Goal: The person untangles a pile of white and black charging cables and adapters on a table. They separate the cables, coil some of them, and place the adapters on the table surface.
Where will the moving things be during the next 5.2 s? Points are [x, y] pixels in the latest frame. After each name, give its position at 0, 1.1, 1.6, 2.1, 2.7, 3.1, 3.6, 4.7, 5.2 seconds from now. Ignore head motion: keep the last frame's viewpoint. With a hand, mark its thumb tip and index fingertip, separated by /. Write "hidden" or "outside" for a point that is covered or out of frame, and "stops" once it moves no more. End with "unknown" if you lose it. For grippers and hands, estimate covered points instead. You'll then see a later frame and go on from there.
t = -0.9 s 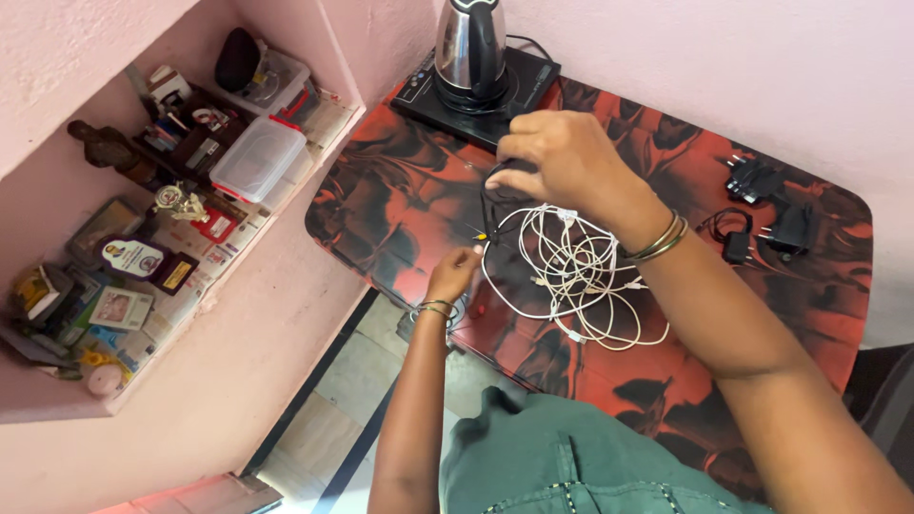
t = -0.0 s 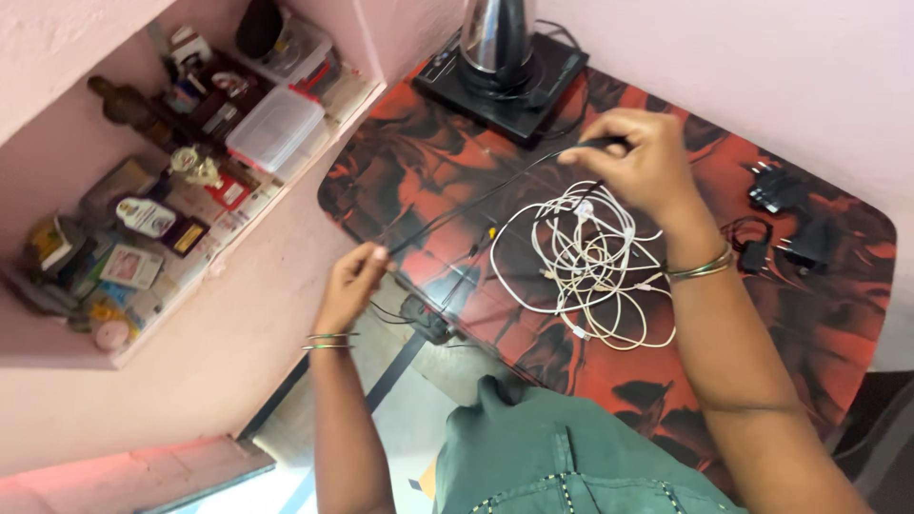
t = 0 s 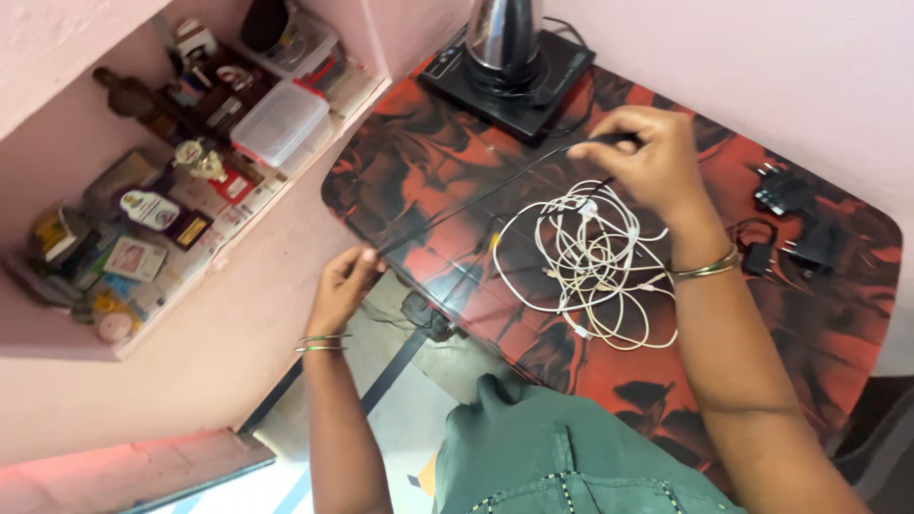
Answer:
black cable with coloured plugs: [478, 196] [521, 234] [479, 248] [489, 261] [480, 269] [511, 273] [507, 261] [495, 264] [524, 271]
left hand: [371, 254]/[379, 270] [325, 352]/[320, 368] [360, 276]/[373, 277] [459, 260]/[471, 278] [481, 273]/[489, 274] [490, 269]/[518, 267] [509, 267]/[515, 263] [477, 247]/[490, 220] [532, 282]/[539, 263]
right hand: [578, 149]/[599, 144] [736, 108]/[752, 112] [695, 188]/[712, 193] [495, 276]/[488, 239] [494, 288]/[509, 280] [519, 245]/[524, 250] [515, 293]/[525, 289] [525, 291]/[523, 293] [544, 286]/[559, 282]

